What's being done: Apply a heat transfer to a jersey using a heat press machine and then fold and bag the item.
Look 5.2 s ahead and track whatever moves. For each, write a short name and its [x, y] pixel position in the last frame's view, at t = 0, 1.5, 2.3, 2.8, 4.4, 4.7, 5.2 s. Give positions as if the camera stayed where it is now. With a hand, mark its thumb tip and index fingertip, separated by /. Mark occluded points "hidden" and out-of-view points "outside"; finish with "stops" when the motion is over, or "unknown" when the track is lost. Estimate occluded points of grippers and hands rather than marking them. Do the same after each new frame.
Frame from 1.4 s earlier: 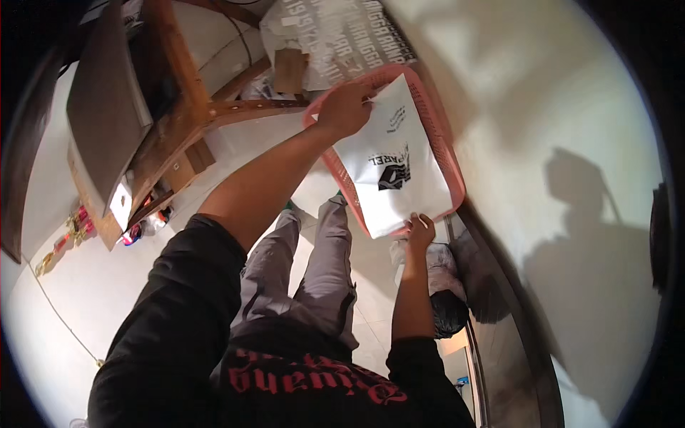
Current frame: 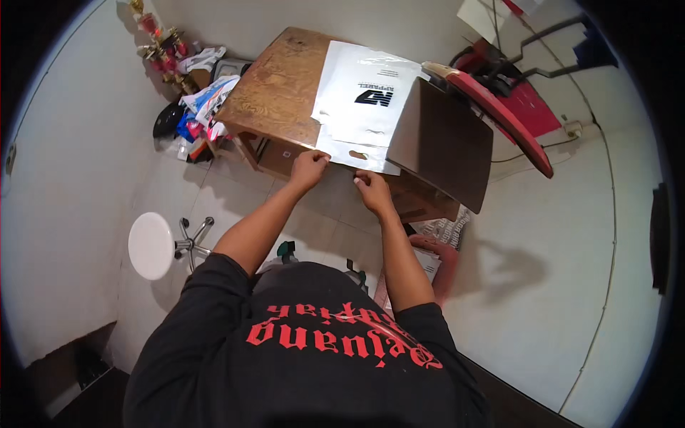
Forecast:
pink and white number 32 jersey: [216, 128] [222, 137] [206, 98] [199, 66] [223, 77] [206, 86] [283, 58]
blue and white jersey: [209, 100] [208, 116] [210, 122] [216, 121] stops
left hand: [327, 158]/[327, 157] [213, 121]/[216, 117] [210, 129]/[213, 120] [201, 75]/[213, 74] [210, 94]/[222, 86] [188, 28]/[203, 20] [260, 19]/outside
right hand: [356, 179]/[359, 173] [223, 117]/[239, 115] [227, 97]/[226, 93] [229, 55]/[233, 48] [278, 62]/[274, 67] [289, 98]/[288, 108] [298, 140]/[315, 117]

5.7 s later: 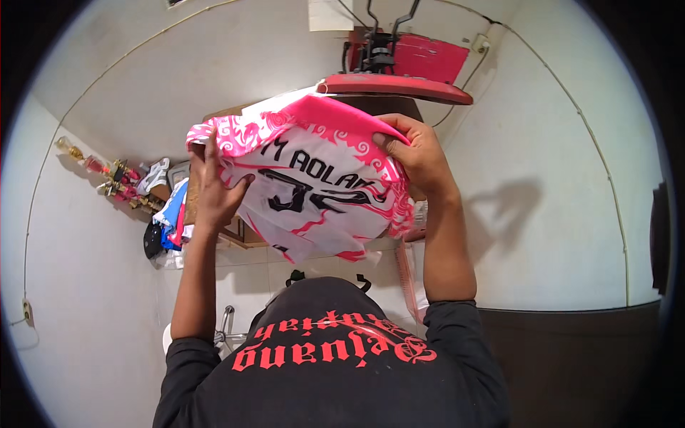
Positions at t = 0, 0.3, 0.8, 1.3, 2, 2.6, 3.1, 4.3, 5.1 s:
pink and white number 32 jersey: [310, 182] [372, 188] [388, 175] [373, 167] [404, 142] [401, 168] [411, 173] [405, 177] [375, 159]
left hand: [248, 172]/[209, 126] [296, 182]/[283, 151] [383, 188]/[357, 131] [378, 142]/[369, 106] [373, 163]/[376, 143] [352, 144]/[343, 117] [338, 112]/[340, 98] [334, 150]/[337, 151] [323, 112]/[319, 111]
right hand: [374, 136]/[367, 126] [418, 126]/[404, 122] [410, 110]/[398, 93] [377, 155]/[410, 100] [447, 105]/[438, 86] [487, 142]/[486, 131] [478, 180]/[478, 152] [464, 162]/[456, 156] [422, 118]/[418, 111]

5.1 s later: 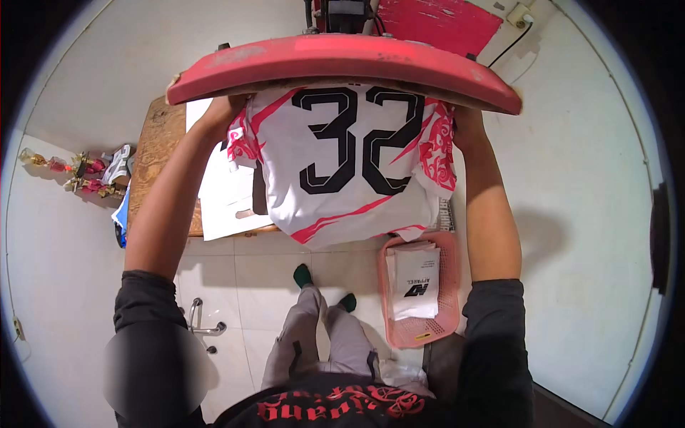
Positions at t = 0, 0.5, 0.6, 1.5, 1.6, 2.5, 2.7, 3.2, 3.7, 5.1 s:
pink and white number 32 jersey: [348, 155] [348, 153] [351, 149] [351, 155] [356, 156] [346, 157] [346, 158] [336, 168] [334, 163] [340, 160]
left hand: [258, 80]/[261, 77] [267, 73]/[272, 71] [263, 74]/[267, 70] [266, 74]/[264, 77] [273, 78]/[269, 82] [245, 198]/[238, 198] [262, 204]/[252, 201] [223, 195]/[235, 193] [223, 198]/[217, 185] [239, 71]/[237, 72]
right hand: [436, 93]/[432, 81] [414, 79]/[411, 75] [414, 78]/[411, 70] [416, 72]/[424, 73] [423, 78]/[429, 82] [433, 182]/[430, 178] [433, 206]/[438, 197] [454, 211]/[454, 195] [456, 208]/[456, 195] [419, 75]/[427, 75]

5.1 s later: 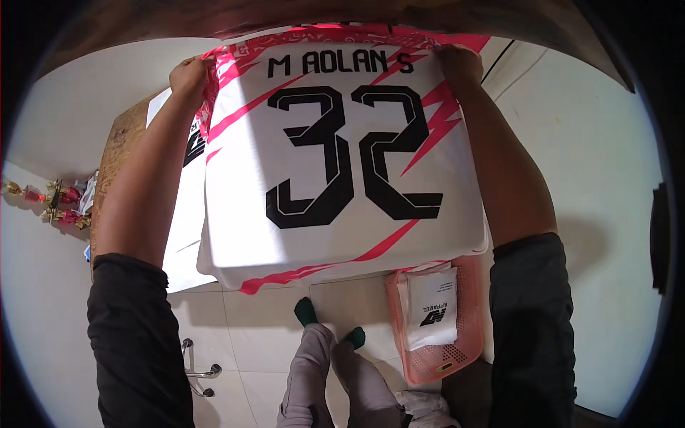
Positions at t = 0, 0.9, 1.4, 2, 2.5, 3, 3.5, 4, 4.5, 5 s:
pink and white number 32 jersey: [345, 158] [347, 161] [340, 159] [341, 164] [339, 149] [342, 138] [363, 166] stops
red heat press lid with lever handle: [337, 11] [337, 11] [337, 11] [337, 11] [337, 11] [337, 11] [337, 11] outside [385, 13] [389, 24]
left hand: [213, 59]/[212, 63] [242, 55]/[232, 48] [308, 62]/[306, 52] [338, 170]/[323, 126] [332, 228]/[328, 183] [323, 233]/[329, 184] outside unknown
right hand: [430, 55]/[437, 56] [399, 54]/[403, 43] [366, 51]/[370, 40] [373, 145]/[386, 109] [356, 213]/[365, 174] [370, 234]/[366, 184] outside unknown

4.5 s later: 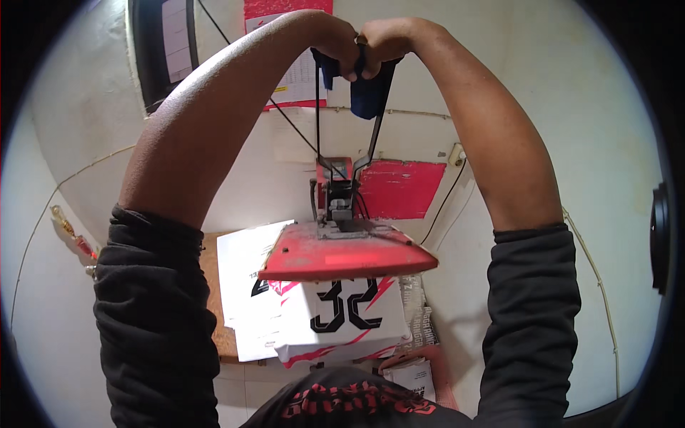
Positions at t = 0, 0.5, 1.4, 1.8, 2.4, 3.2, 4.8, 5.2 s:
red heat press lid with lever handle: [345, 250] [346, 256] [340, 280] [338, 286] [339, 307] [328, 297] [324, 323] [321, 325]
dark blue cloth handle wrap: [366, 88] [366, 94] [362, 222] [343, 265] [351, 295] [351, 329] [343, 363] [324, 362]
left hand: [350, 77]/[347, 56] [335, 80]/[331, 72] [342, 201]/[329, 187] [340, 250]/[334, 238] [340, 306]/[334, 296] [337, 340]/[342, 321] [322, 372]/[324, 367] [314, 376]/[322, 362]
right hand: [376, 79]/[366, 60] [361, 81]/[354, 69] [369, 208]/[373, 204] [367, 253]/[369, 242] [357, 312]/[352, 296] [349, 336]/[346, 334] [361, 360]/[355, 372] [336, 364]/[331, 345]

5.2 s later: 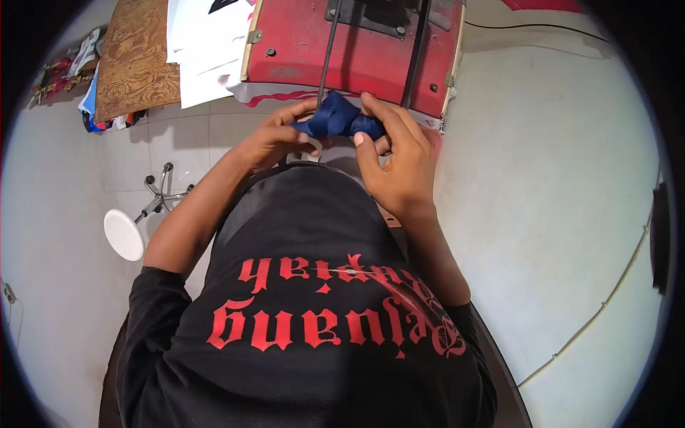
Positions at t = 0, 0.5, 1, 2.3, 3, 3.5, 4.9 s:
red heat press lid with lever handle: [351, 51] [351, 42] [351, 41] [375, 55] [382, 42] [386, 43] [385, 29]
dark blue cloth handle wrap: [339, 118] [355, 117] [355, 106] [360, 103] [358, 104] [364, 109] [378, 112]
left hand: [311, 137]/[331, 111] [336, 126]/[321, 139] [329, 75]/[356, 80] [332, 118]/[345, 112] [345, 148]/[348, 117] [342, 124]/[354, 117] [359, 96]/[397, 64]
right hand: [364, 135]/[371, 95] [361, 147]/[359, 112] [365, 124]/[361, 81] [367, 113]/[366, 89] [376, 97]/[372, 85] [380, 95]/[371, 65] [391, 112]/[391, 86]

